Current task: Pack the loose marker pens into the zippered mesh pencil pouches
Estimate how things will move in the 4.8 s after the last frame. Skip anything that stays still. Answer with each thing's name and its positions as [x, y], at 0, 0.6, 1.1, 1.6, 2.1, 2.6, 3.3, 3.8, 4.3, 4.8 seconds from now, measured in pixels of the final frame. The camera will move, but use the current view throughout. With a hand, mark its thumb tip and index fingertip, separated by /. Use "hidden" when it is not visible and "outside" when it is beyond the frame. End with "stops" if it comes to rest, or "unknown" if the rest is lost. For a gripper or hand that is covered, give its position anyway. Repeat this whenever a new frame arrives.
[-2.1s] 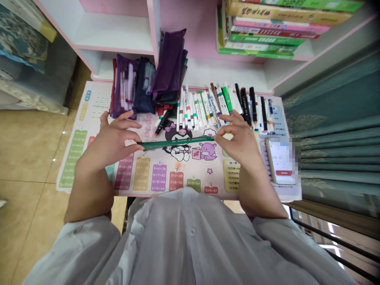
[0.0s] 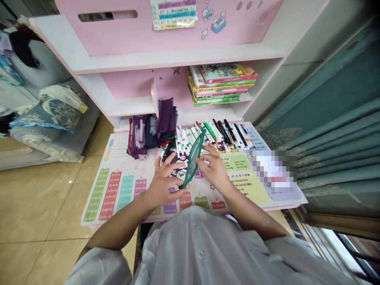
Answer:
green mesh pencil pouch: [194, 158] [179, 183] [175, 185] [173, 186] [172, 188] [169, 183] [173, 178] [171, 181] [171, 176] [171, 176]
black marker: [166, 151] [166, 151] [166, 151] [174, 146] [182, 141] [189, 136] [171, 171] [166, 169] [168, 175] [168, 175]
left hand: [187, 190]/[177, 190] [170, 171]/[167, 178] [168, 173]/[164, 181] [164, 172]/[162, 180] [162, 171]/[161, 178] [162, 168]/[161, 176] [164, 166]/[164, 175] [162, 167]/[161, 174] stops
right hand: [197, 159]/[199, 166] [184, 177]/[187, 183] [176, 150]/[178, 153] [165, 148]/[172, 145] [167, 148]/[175, 143] [187, 136]/[188, 139] [170, 177]/[173, 176] [166, 170]/[167, 169] [168, 147]/[174, 146] [171, 149]/[176, 145]

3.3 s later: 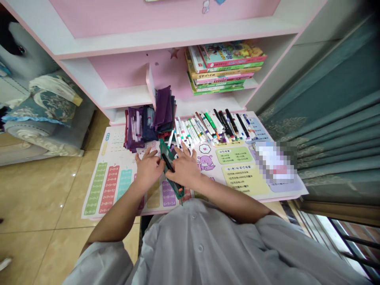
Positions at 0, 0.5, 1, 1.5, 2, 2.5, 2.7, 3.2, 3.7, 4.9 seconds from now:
white marker with green band: [171, 139] [171, 139] [171, 139] [172, 136] [172, 156] [163, 159] [162, 158] [163, 166] stops
white marker with dark band: hidden hidden hidden hidden hidden hidden hidden hidden [178, 134] [168, 163]
right hand: [168, 170]/[172, 169] [164, 164]/[165, 162] [166, 140]/[172, 139] [169, 141]/[174, 138] [171, 157]/[176, 162] [163, 166]/[165, 162] [164, 164]/[164, 161] [172, 141]/[174, 143] [179, 139]/[184, 134] [173, 177]/[173, 175]

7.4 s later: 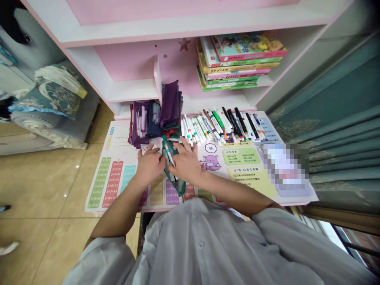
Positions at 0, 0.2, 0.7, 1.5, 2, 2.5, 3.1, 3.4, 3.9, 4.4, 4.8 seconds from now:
white marker with teal band: [170, 155] [169, 157] [170, 164] [170, 164] [170, 164] hidden hidden hidden hidden hidden hidden
white marker with purple band: [175, 140] [175, 140] [175, 140] [176, 140] [176, 152] [170, 157] [173, 161] [173, 161] [173, 161] hidden hidden
white marker: hidden hidden hidden hidden hidden hidden hidden [188, 131] [187, 133] [172, 159] [171, 157]
right hand: [171, 164]/[172, 163] [170, 165]/[171, 163] [171, 156]/[173, 158] [180, 142]/[184, 138] [182, 163]/[184, 164] [173, 171]/[175, 164] [193, 137]/[197, 135] [193, 140]/[197, 136] [189, 145]/[191, 149] [175, 170]/[176, 165] [173, 171]/[175, 165]

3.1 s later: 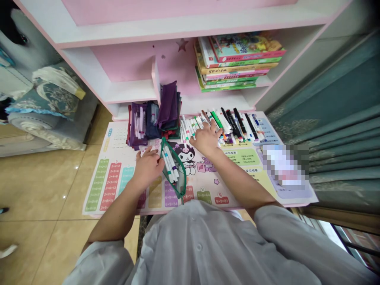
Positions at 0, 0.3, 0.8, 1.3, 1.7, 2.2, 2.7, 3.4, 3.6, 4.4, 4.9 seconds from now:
white marker: hidden [187, 132] [186, 134] [170, 160] [169, 158] [172, 162] hidden hidden hidden hidden hidden
white marker with pink band: hidden hidden hidden hidden hidden hidden hidden [187, 130] [188, 129] [175, 159] [171, 158]
right hand: [192, 138]/[196, 136] [192, 141]/[196, 137] [187, 147]/[190, 151] [173, 172]/[175, 167] [171, 173]/[174, 167] [188, 138]/[190, 134] [189, 139]/[193, 133] [190, 138]/[195, 136] [190, 141]/[193, 142] [179, 171]/[180, 166] [174, 172]/[175, 165]

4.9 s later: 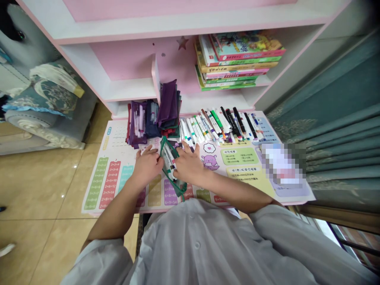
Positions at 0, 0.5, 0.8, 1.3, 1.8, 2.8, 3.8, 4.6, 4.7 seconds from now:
green mesh pencil pouch: [172, 168] [175, 167] [174, 168] [174, 168] [174, 168] [174, 167] [167, 165] [174, 154] [172, 155]
white marker with violet cap: hidden hidden [191, 128] [191, 129] [177, 148] [173, 159] hidden hidden hidden
left hand: [160, 158]/[161, 163] [160, 158]/[161, 163] [160, 158]/[161, 164] [160, 158]/[162, 163] [160, 158]/[161, 163] [160, 158]/[161, 160] [157, 158]/[159, 155] [176, 154]/[174, 154] [181, 156]/[178, 154]
right hand: [174, 171]/[175, 163] [196, 135]/[200, 131] [196, 135]/[201, 132] [195, 134]/[199, 132] [183, 158]/[185, 161] [175, 156]/[176, 157] [188, 152]/[190, 155] [185, 160]/[187, 164] [185, 160]/[187, 164]

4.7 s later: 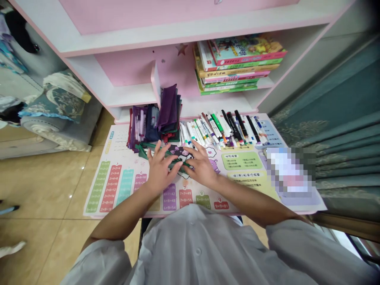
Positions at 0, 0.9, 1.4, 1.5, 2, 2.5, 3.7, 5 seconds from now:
green mesh pencil pouch: [171, 159] [168, 154] [170, 154] [170, 155] [171, 155] [172, 155] [175, 157] [180, 158]
left hand: [179, 161]/[177, 159] [190, 160]/[194, 163] [192, 160]/[194, 163] [193, 159]/[194, 162] [192, 159]/[193, 162] [190, 158]/[191, 162] [187, 156]/[188, 161] [183, 156]/[184, 160]
right hand: [184, 165]/[186, 169] [197, 162]/[199, 164] [202, 162]/[202, 163] [202, 162]/[202, 164] [202, 161]/[203, 163] [203, 161]/[204, 162] [204, 160]/[206, 162] [205, 159]/[208, 161]

